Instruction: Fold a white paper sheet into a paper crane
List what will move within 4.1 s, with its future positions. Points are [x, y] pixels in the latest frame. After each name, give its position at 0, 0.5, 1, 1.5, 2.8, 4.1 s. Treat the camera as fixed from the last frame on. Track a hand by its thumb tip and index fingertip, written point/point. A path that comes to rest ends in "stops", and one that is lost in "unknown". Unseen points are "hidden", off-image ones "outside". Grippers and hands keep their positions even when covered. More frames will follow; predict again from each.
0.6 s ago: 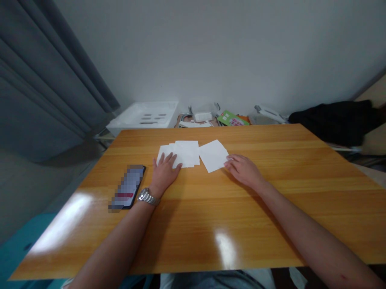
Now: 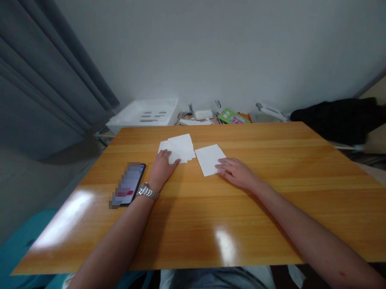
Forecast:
white paper sheet: [210, 160] [211, 159] [212, 161] [212, 170] stops
left hand: [179, 159]/[172, 153] [176, 160]/[169, 151] [177, 159]/[171, 148] [209, 173]/[206, 159] [209, 176]/[201, 158] [210, 195]/[209, 166]
right hand: [219, 171]/[216, 168] [219, 173]/[214, 168] [221, 176]/[214, 170] [220, 190]/[213, 181] [212, 171]/[213, 157] [217, 171]/[217, 158]

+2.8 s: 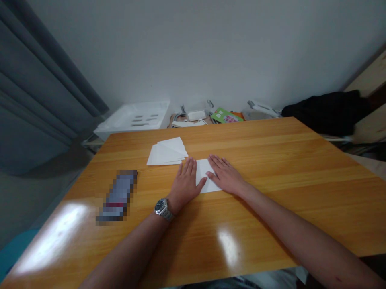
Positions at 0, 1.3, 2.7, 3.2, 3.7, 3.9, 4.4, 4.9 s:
left hand: [205, 178]/[197, 161] [207, 199]/[204, 168] [203, 180]/[205, 178] [203, 177]/[204, 171] [203, 175]/[204, 167] [203, 175]/[205, 167] [202, 175]/[200, 163] [203, 176]/[201, 166]
right hand: [208, 173]/[208, 159] [213, 173]/[212, 159] [219, 187]/[213, 177] [221, 173]/[218, 175] [220, 169]/[219, 168] [219, 169]/[217, 167] [219, 171]/[216, 163] [219, 172]/[217, 165]

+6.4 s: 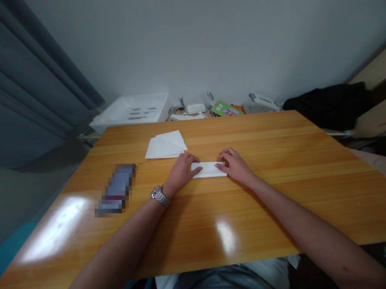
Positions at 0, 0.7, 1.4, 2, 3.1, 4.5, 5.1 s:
white paper sheet: [209, 169] [209, 170] [209, 169] [209, 170] [209, 168] [214, 180] [215, 174]
left hand: [201, 168]/[200, 163] [201, 168]/[200, 163] [201, 168]/[201, 162] [199, 164]/[201, 163] [198, 162]/[200, 160] [206, 171]/[208, 170] [204, 163]/[203, 160]
right hand: [218, 164]/[219, 162] [217, 164]/[219, 162] [217, 164]/[216, 161] [217, 165]/[216, 161] [219, 162]/[219, 161] [215, 170]/[214, 171] [216, 165]/[216, 169]

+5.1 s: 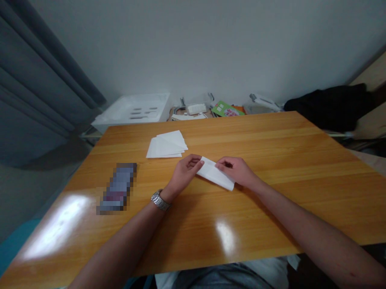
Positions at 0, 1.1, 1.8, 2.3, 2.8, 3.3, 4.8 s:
left hand: [204, 163]/[203, 160] [205, 162]/[203, 160] [202, 159]/[204, 164] [202, 159]/[204, 162] [204, 162]/[204, 169] [202, 160]/[203, 167] [207, 165]/[207, 168]

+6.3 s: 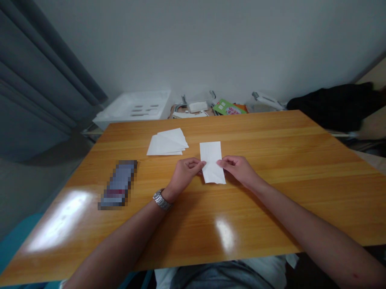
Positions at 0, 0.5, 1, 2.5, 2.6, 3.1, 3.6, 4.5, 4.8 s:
white paper sheet: [212, 163] [214, 160] [213, 156] [214, 165] [214, 164] [205, 155] stops
left hand: [207, 163]/[205, 167] [209, 165]/[208, 170] [207, 162]/[207, 170] [209, 172]/[212, 168] [210, 178]/[214, 174] [209, 177]/[210, 162] stops
right hand: [217, 162]/[219, 169] [219, 159]/[220, 166] [219, 160]/[221, 165] [221, 162]/[218, 165] [222, 161]/[220, 165] [218, 166]/[212, 158] [216, 173]/[212, 162] [215, 175]/[211, 162] [217, 172]/[211, 162]

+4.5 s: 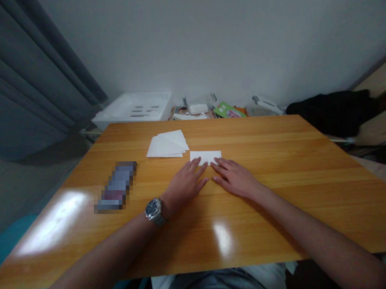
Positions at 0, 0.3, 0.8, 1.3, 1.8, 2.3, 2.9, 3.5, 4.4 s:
white paper sheet: [206, 157] [206, 157] [205, 158] [209, 160] [211, 166] [212, 169] [211, 167] [212, 168] [211, 171]
left hand: [207, 179]/[207, 164] [207, 178]/[208, 165] [208, 178]/[207, 165] [207, 177]/[206, 164] [211, 186]/[208, 168] [210, 186]/[208, 169] [209, 182]/[208, 172] [205, 175]/[206, 176] [206, 176]/[205, 166]
right hand: [215, 178]/[211, 164] [217, 175]/[212, 165] [229, 172]/[223, 163] [224, 182]/[218, 174] [217, 190]/[211, 183] [222, 179]/[215, 173] [222, 178]/[216, 176] [220, 171]/[221, 176] [219, 171]/[217, 164]

